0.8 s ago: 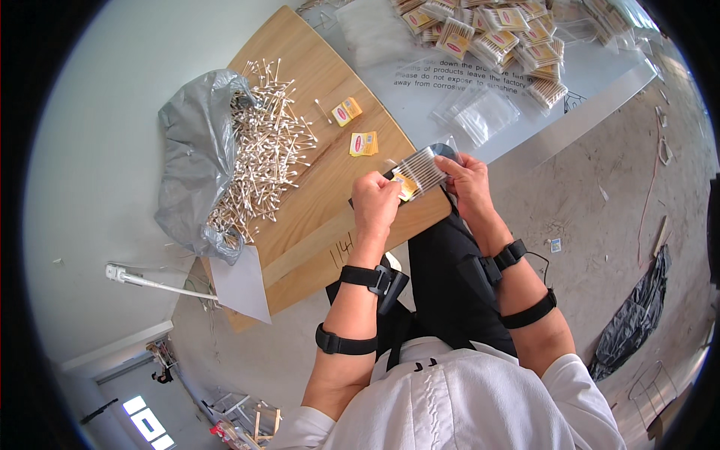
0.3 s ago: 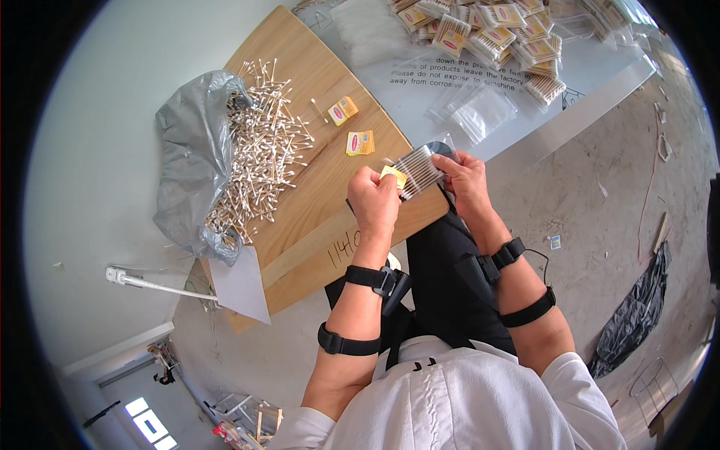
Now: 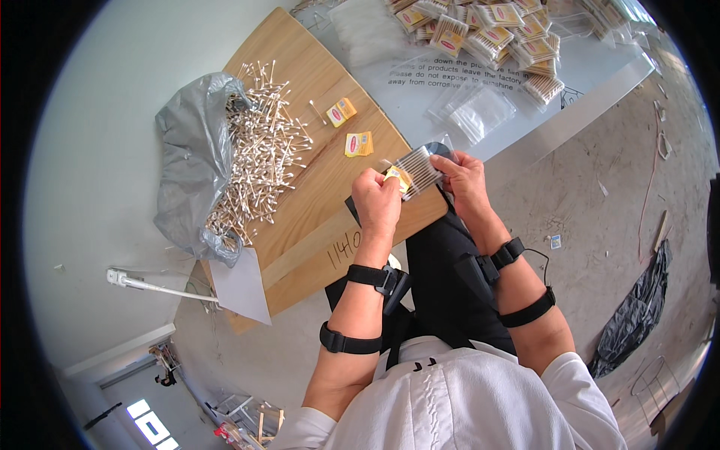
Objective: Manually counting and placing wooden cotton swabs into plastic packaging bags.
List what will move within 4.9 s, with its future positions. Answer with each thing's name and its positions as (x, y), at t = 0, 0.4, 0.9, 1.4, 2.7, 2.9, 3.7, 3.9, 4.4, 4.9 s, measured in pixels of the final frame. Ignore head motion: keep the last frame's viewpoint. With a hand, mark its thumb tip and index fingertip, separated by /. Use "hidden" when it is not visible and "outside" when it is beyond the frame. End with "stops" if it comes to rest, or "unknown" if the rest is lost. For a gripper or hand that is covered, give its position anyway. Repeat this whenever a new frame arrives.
yellow paper label: (398, 179) (412, 175) (415, 173) (410, 174) stops
small bunch of wooden cotton swabs: hidden hidden hidden hidden (319, 226) (316, 225) (332, 218) (331, 218) (324, 230) (324, 233)
left hand: (389, 177)/(387, 184) (401, 174)/(398, 181) (393, 170)/(384, 175) (302, 240)/(295, 241) (298, 194)/(285, 175) (287, 200)/(277, 182) (346, 234)/(309, 213) (346, 233)/(310, 213) (333, 241)/(298, 227) (321, 243)/(292, 226)
right hand: (431, 156)/(433, 161) (431, 157)/(432, 161) (436, 154)/(437, 158) (401, 175)/(406, 173) (329, 225)/(331, 221) (336, 225)/(336, 219) (344, 209)/(344, 205) (346, 212)/(345, 208) (349, 212)/(339, 197) (345, 216)/(333, 200)

